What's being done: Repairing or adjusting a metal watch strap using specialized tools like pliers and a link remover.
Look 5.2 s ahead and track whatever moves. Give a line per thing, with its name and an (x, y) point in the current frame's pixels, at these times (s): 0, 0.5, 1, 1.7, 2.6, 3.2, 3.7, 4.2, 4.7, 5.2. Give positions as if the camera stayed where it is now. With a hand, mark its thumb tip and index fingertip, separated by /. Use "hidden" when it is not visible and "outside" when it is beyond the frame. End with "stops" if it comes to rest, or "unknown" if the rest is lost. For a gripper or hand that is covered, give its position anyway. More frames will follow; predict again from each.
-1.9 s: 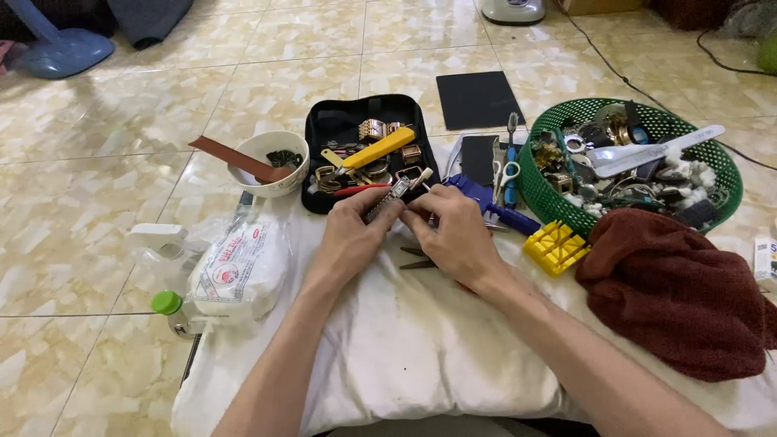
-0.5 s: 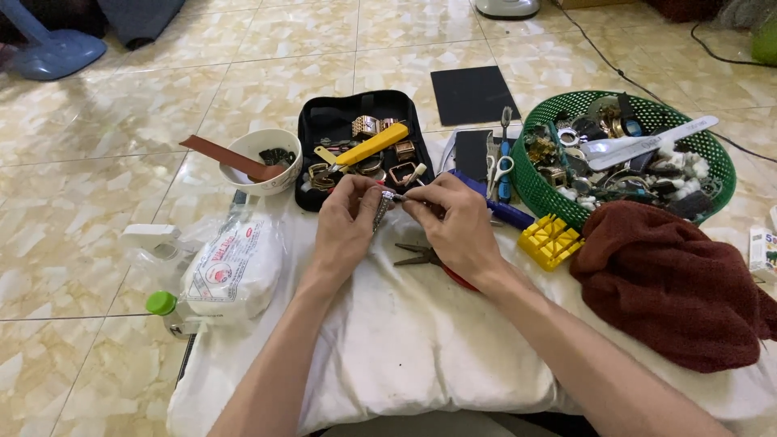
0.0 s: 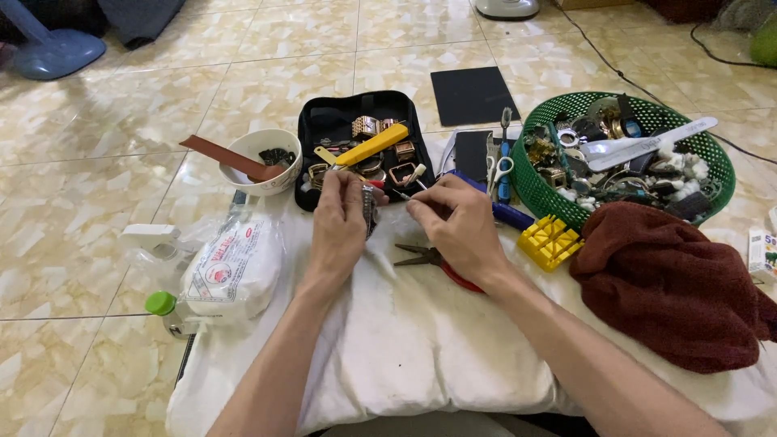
silver metal watch strap: (369, 209) (374, 208) (388, 210) (390, 210) (398, 197) (400, 199) (399, 204) (400, 201) (400, 201) (402, 238)
left hand: (354, 181)/(365, 184) (366, 183)/(374, 186) (388, 191)/(392, 194) (385, 191)/(390, 199) (403, 201)/(399, 198) (411, 212)/(402, 201) (405, 213)/(402, 198) (405, 205)/(402, 197) (404, 224)/(397, 192) (373, 215)/(382, 191)
right hand: (412, 205)/(408, 204) (400, 225)/(399, 219) (392, 213)/(388, 202) (397, 209)/(393, 205) (414, 194)/(404, 195) (417, 197)/(404, 196) (418, 196)/(407, 192) (418, 199)/(406, 195) (431, 180)/(426, 181) (417, 228)/(415, 231)

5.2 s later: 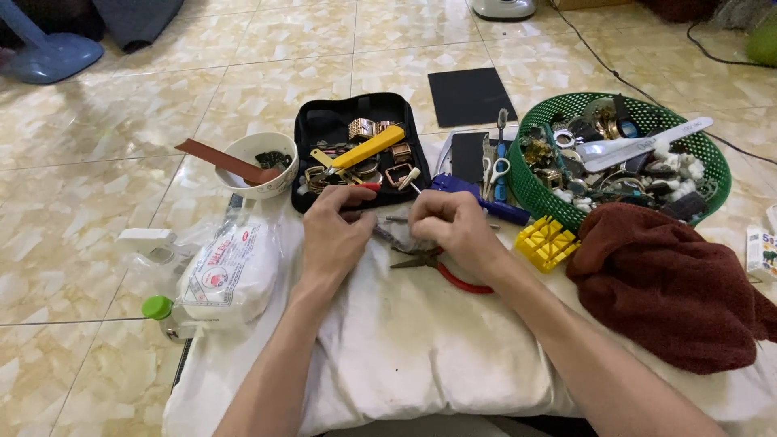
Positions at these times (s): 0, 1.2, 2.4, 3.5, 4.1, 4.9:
silver metal watch strap: (398, 242) (391, 224) (378, 213) (349, 247) (358, 252) (365, 238)
left hand: (369, 219)/(378, 195) (392, 216)/(395, 205) (381, 208)/(379, 202) (350, 183)/(351, 183) (346, 193)/(339, 186) (363, 191)/(363, 178)
right hand: (413, 232)/(411, 234) (407, 210)/(401, 202) (405, 216)/(406, 215) (407, 220)/(414, 220) (377, 216)/(365, 199) (483, 221)/(483, 187)

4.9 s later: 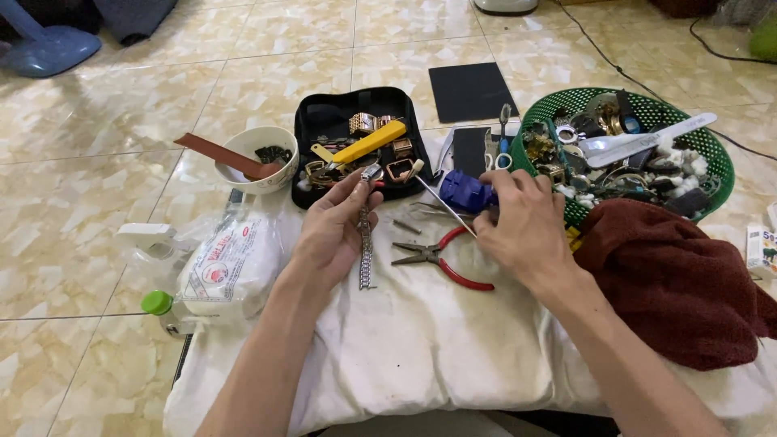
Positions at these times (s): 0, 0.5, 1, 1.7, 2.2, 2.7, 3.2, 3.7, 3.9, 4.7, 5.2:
silver metal watch strap: (365, 233) (366, 235) (362, 243) (373, 217) (378, 215) (375, 218) (377, 216) (376, 212) (376, 212) (372, 218) (372, 218)
blue link remover tool: (476, 195) (408, 207) (400, 202) (411, 204) (414, 202) (414, 202) (414, 203) (414, 202) (414, 203) (412, 207) (411, 212)
left hand: (363, 186)/(363, 173) (365, 190)/(363, 177) (381, 201)/(372, 196) (382, 217)/(385, 198) (386, 214)/(389, 200) (382, 210)/(385, 195) (384, 212)/(387, 196) (386, 208)/(387, 197) (385, 208)/(388, 200) (382, 212)/(393, 197) (381, 224)/(389, 198)
right hand: (483, 216)/(483, 182) (420, 217)/(407, 202) (408, 216)/(400, 205) (405, 213)/(409, 199) (409, 205)/(417, 191) (404, 214)/(415, 191) (406, 215)/(417, 192) (412, 218)/(421, 195) (417, 220)/(425, 198) (416, 215)/(435, 218) (413, 232)/(430, 219)

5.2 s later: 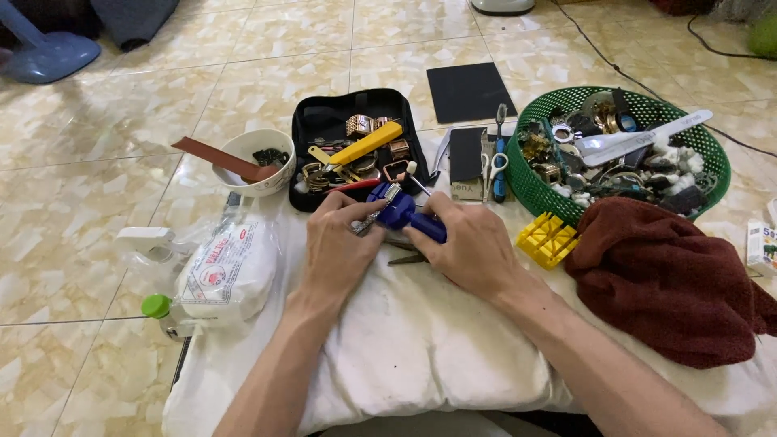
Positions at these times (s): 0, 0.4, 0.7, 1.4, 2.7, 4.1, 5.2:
silver metal watch strap: (368, 220) (368, 222) (367, 220) (372, 213) (373, 215) (372, 218) (361, 238)
left hand: (377, 225)/(385, 200) (379, 225)/(387, 198) (379, 226)/(385, 202) (377, 222)/(377, 198) (382, 220)/(391, 199) (387, 219)/(387, 197) (374, 199)/(371, 183)
right hand: (409, 233)/(426, 220) (413, 220)/(430, 223) (410, 214)/(432, 225) (408, 219)/(418, 200) (414, 216)/(430, 216) (419, 207)/(438, 231) (412, 213)/(434, 231)

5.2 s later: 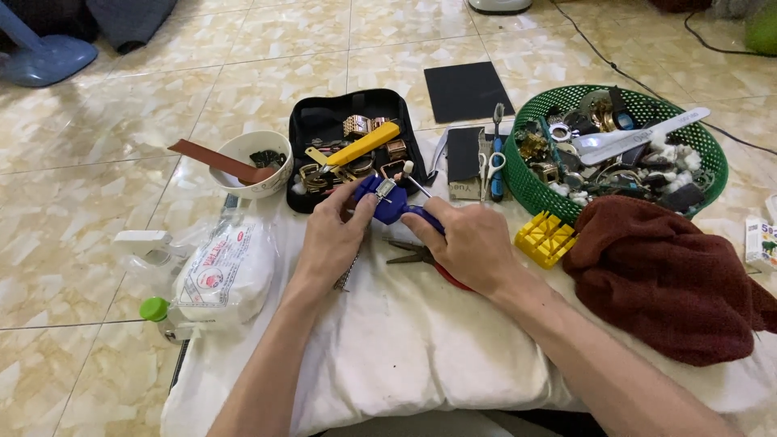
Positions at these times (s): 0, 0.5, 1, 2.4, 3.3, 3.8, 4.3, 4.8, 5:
silver metal watch strap: (359, 237) (360, 244) (360, 245) (360, 245) (363, 238) (363, 238) (363, 236) (376, 201) (378, 201)
blue link remover tool: (397, 205) (396, 204) (395, 203) (403, 209) (396, 193) (399, 197) (396, 194) (405, 193) (407, 192)
left hand: (372, 198)/(369, 182) (371, 196)/(368, 175) (370, 195)/(371, 176) (370, 195)/(371, 189) (369, 187)/(362, 159) (370, 190)/(362, 166) (368, 190)/(364, 168) (381, 206)/(360, 165) (380, 205)/(350, 168)
right hand: (410, 212)/(432, 229) (410, 211)/(435, 237) (410, 206)/(435, 242) (404, 208)/(435, 225) (430, 189)/(451, 247) (411, 211)/(437, 233) (414, 200)/(458, 247) (416, 201)/(435, 224) (416, 199)/(429, 204)

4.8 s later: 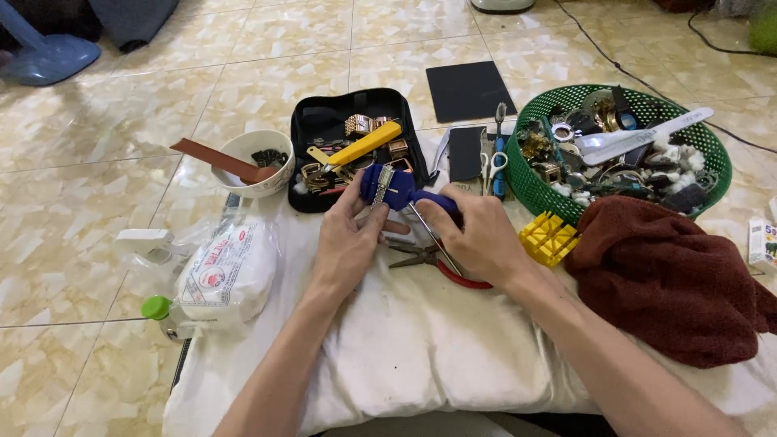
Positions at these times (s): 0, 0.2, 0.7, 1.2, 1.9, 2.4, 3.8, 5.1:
silver metal watch strap: (378, 202) (380, 202) (386, 191) stops
left hand: (383, 207)/(362, 166) (381, 206)/(352, 169) (385, 193)/(390, 217) stops
right hand: (418, 202)/(436, 224) (418, 200)/(431, 204) (422, 194)/(434, 205) (416, 216)/(429, 209) (415, 206)/(429, 227) (423, 199)/(426, 240) (428, 198)/(435, 242) (420, 212)/(431, 203)

